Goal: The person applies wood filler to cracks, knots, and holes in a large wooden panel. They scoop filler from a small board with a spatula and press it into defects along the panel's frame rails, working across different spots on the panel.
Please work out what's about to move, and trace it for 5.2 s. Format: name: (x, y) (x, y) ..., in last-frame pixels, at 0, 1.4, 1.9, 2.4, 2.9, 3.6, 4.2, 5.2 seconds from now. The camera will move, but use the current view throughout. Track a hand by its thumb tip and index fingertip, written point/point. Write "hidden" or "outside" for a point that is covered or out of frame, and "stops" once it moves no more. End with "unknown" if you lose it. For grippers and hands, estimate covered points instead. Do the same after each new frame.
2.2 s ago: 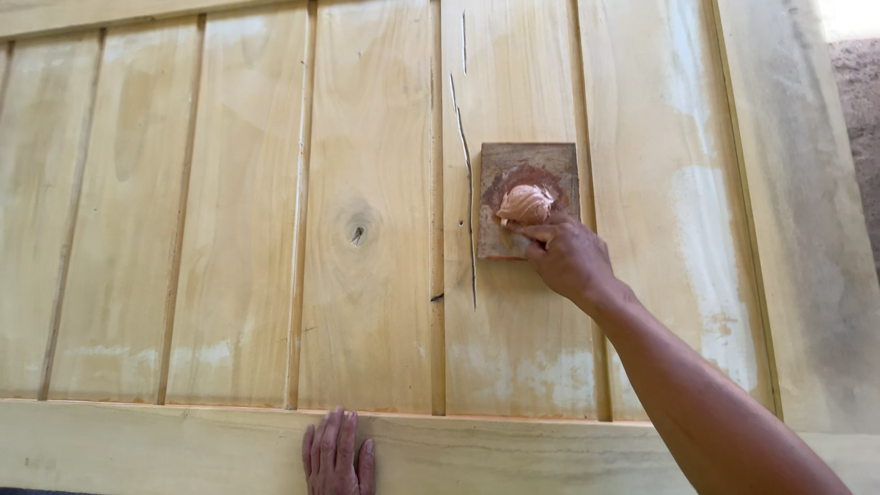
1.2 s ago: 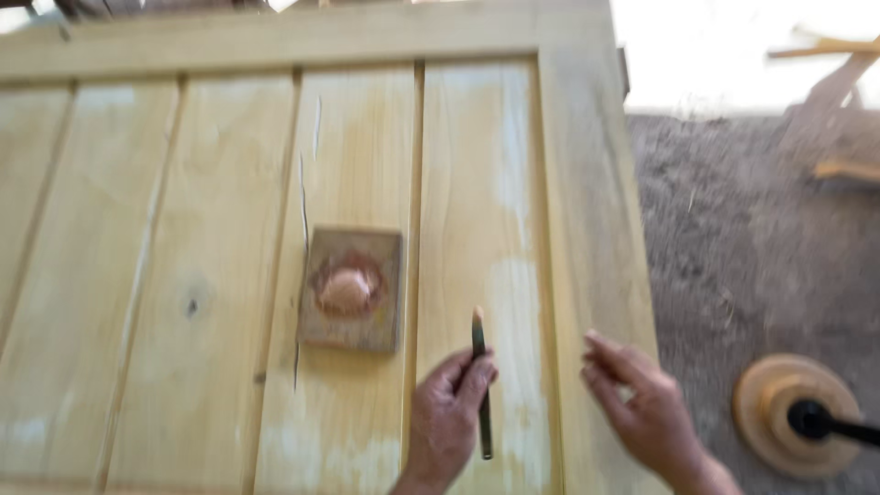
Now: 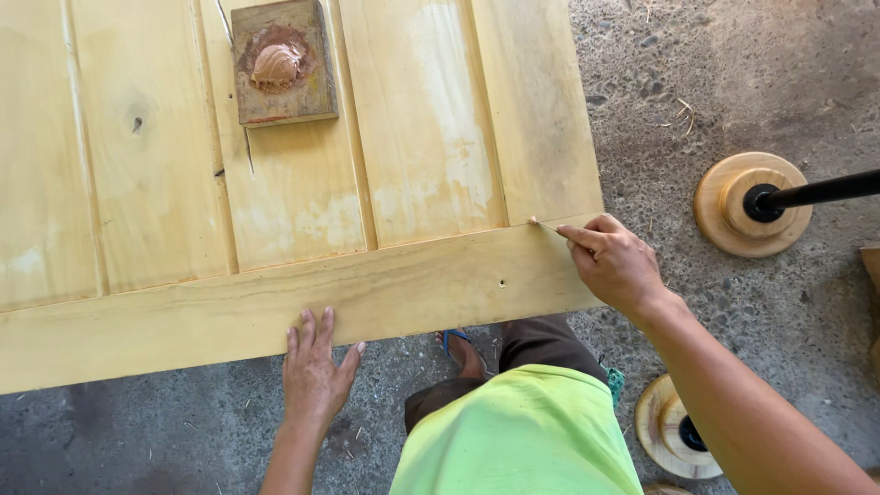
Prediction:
thin metal spatula: (591, 245) (587, 240) (620, 229) (639, 234) (667, 224) (642, 242) (610, 267) (613, 262)
left hand: (364, 347)/(324, 309) (381, 340)/(315, 302) (380, 342)/(314, 303) (378, 343)/(313, 305) (377, 344)/(311, 305) (380, 339)/(314, 299) (327, 327)/(296, 280) (314, 355)/(288, 287)
right hand: (572, 241)/(559, 232) (547, 240)/(526, 237) (578, 227)/(554, 226) (601, 235)/(572, 234) (626, 227)/(597, 222) (633, 238)/(620, 220) (597, 254)/(596, 239) (598, 251)/(598, 232)

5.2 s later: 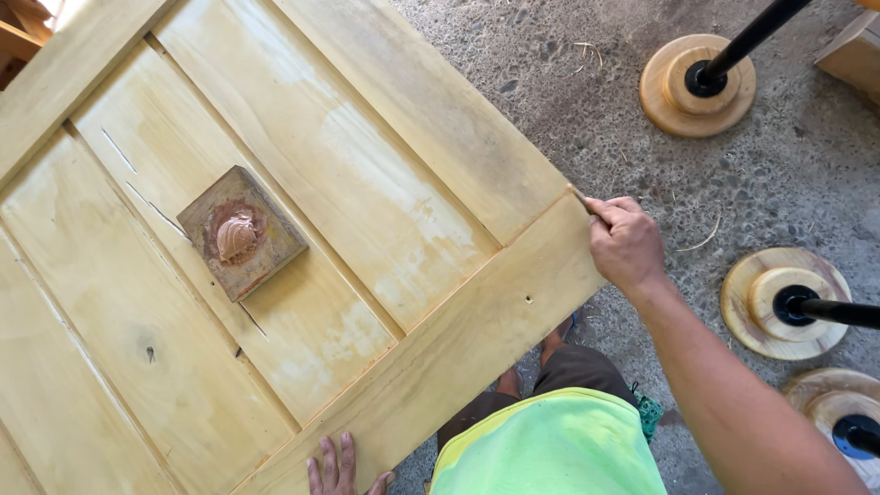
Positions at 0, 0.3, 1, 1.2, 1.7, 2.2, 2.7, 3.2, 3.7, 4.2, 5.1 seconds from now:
thin metal spatula: (605, 220) (596, 232) (322, 236) (284, 218) (300, 215) (330, 227) (311, 228) (455, 343) (579, 262) stops
left hand: (402, 458)/(344, 412) (394, 453)/(341, 417) (360, 378)/(304, 359) (363, 376)/(311, 358) (369, 380)/(319, 361) (369, 378)/(321, 359) (366, 377)/(317, 359) (356, 383)/(317, 363) (381, 404)/(346, 374) (384, 404)/(358, 374) (384, 404)/(359, 373)
right hand: (586, 219)/(575, 203) (576, 228)/(566, 215) (288, 237)/(281, 233) (258, 221)/(249, 218) (271, 221)/(266, 215) (291, 237)/(283, 235) (266, 245)/(258, 238) (443, 344)/(427, 333) (563, 255)/(552, 244) (559, 252)/(545, 244) (555, 249)/(543, 242)

